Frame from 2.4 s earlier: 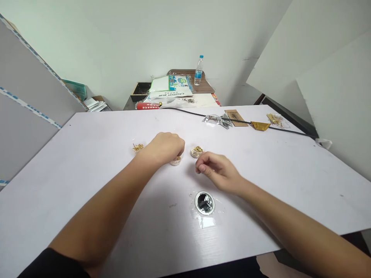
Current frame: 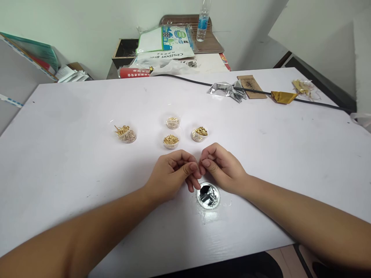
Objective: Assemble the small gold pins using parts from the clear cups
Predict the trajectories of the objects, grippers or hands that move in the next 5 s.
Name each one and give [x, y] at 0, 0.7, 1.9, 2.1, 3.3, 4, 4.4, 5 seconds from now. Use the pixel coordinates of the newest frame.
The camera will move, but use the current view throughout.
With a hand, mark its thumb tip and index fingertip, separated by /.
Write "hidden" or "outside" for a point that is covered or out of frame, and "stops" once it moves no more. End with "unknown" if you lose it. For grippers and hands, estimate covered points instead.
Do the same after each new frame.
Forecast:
left hand: [200, 162]/[196, 168] [200, 164]/[198, 172] [201, 166]/[197, 173] [201, 166]/[197, 173] [194, 173]/[194, 176] [191, 171]/[192, 174] [192, 169]/[192, 173] [195, 172]/[193, 175]
right hand: [203, 160]/[202, 161] [204, 163]/[204, 163] [204, 165]/[204, 164] [204, 162]/[204, 165] [202, 163]/[202, 170] [198, 164]/[199, 168] [196, 164]/[198, 166] [198, 168]/[199, 166]

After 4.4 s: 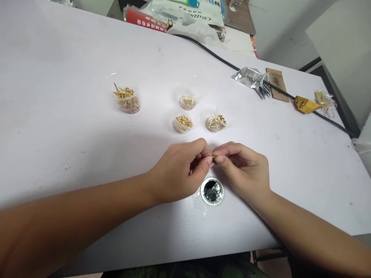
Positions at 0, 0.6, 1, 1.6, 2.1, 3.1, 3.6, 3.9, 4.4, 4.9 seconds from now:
small gold pin: [213, 157] [217, 159] [218, 161] [218, 164] [217, 165] [217, 158] stops
left hand: [207, 161]/[206, 166] [210, 165]/[208, 168] [210, 167]/[207, 169] [208, 169]/[207, 172] [207, 168]/[207, 172] [210, 164]/[208, 166] stops
right hand: [213, 156]/[216, 159] [218, 162]/[220, 161] [219, 163]/[225, 166] [220, 164]/[224, 166] [219, 166]/[224, 167] [220, 157]/[221, 158] [221, 158]/[223, 157] [220, 159]/[223, 158] [219, 161]/[224, 160] [221, 162]/[227, 163]

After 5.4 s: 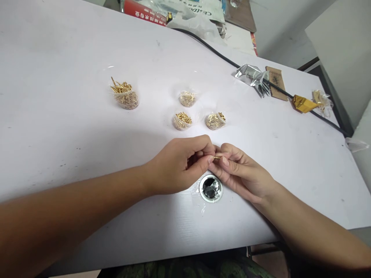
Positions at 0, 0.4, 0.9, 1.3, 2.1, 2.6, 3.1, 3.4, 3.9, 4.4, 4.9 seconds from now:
left hand: [210, 162]/[206, 165] [210, 160]/[206, 163] [214, 160]/[211, 165] [216, 165]/[213, 172] [217, 163]/[217, 171] [216, 165]/[214, 172] [215, 168]/[213, 173] [215, 168]/[213, 174] [216, 171]/[212, 175] [215, 170]/[211, 174] [213, 170]/[209, 174]
right hand: [221, 160]/[227, 160] [219, 157]/[222, 159] [223, 150]/[221, 162] [222, 151]/[222, 171] [223, 149]/[222, 171] [224, 151]/[222, 172] [225, 156]/[223, 174] [225, 158]/[222, 177] stops

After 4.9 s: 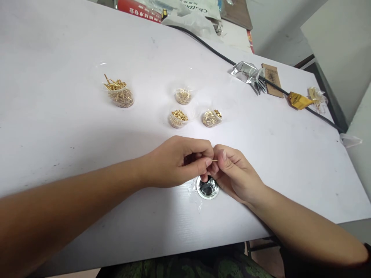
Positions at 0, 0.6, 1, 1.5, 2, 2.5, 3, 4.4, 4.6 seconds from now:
left hand: [208, 167]/[205, 171] [208, 165]/[206, 171] [208, 164]/[205, 170] [212, 160]/[210, 168] [208, 158]/[207, 165] [205, 161]/[202, 163] [212, 161]/[205, 162] [210, 165]/[205, 168] [211, 168]/[205, 169]
right hand: [219, 152]/[218, 174] [218, 151]/[217, 172] [218, 151]/[215, 172] [218, 150]/[217, 172] [218, 152]/[216, 159] [210, 159]/[213, 160] [214, 158]/[213, 161] [213, 161]/[216, 164] [213, 162]/[217, 167]

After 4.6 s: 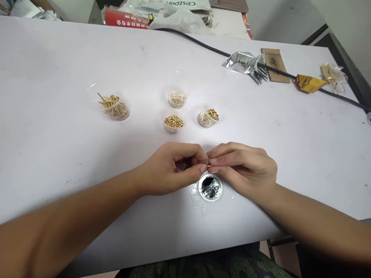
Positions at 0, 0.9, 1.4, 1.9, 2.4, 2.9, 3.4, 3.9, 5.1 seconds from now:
small gold pin: [209, 165] [210, 166] [210, 166] hidden hidden hidden hidden [210, 157] hidden
left hand: [207, 173]/[201, 175] [203, 170]/[204, 176] [203, 168]/[206, 172] [203, 168]/[205, 175] [203, 168]/[204, 175] [202, 168]/[202, 174] [205, 165]/[204, 169] [203, 162]/[204, 166] [200, 164]/[204, 167]
right hand: [209, 167]/[211, 173] [208, 167]/[216, 176] [209, 166]/[219, 175] [208, 169]/[219, 177] [207, 169]/[225, 176] [203, 171]/[221, 176] [205, 169]/[218, 171] [212, 161]/[207, 162] [216, 158]/[207, 164]

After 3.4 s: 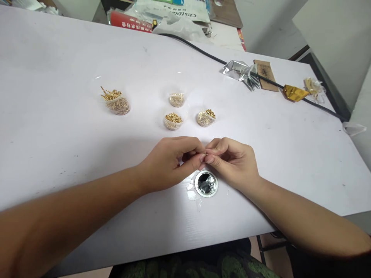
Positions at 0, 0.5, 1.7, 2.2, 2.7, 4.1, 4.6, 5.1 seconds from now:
left hand: [203, 159]/[202, 163] [201, 156]/[201, 160] [198, 158]/[201, 161] [196, 157]/[195, 164] [198, 153]/[197, 159] [200, 158]/[199, 158] [201, 155]/[199, 157] [199, 155]/[198, 157]
right hand: [203, 161]/[215, 165] [209, 155]/[205, 155] [213, 154]/[204, 158] [210, 155]/[203, 156] [211, 152]/[205, 154] stops

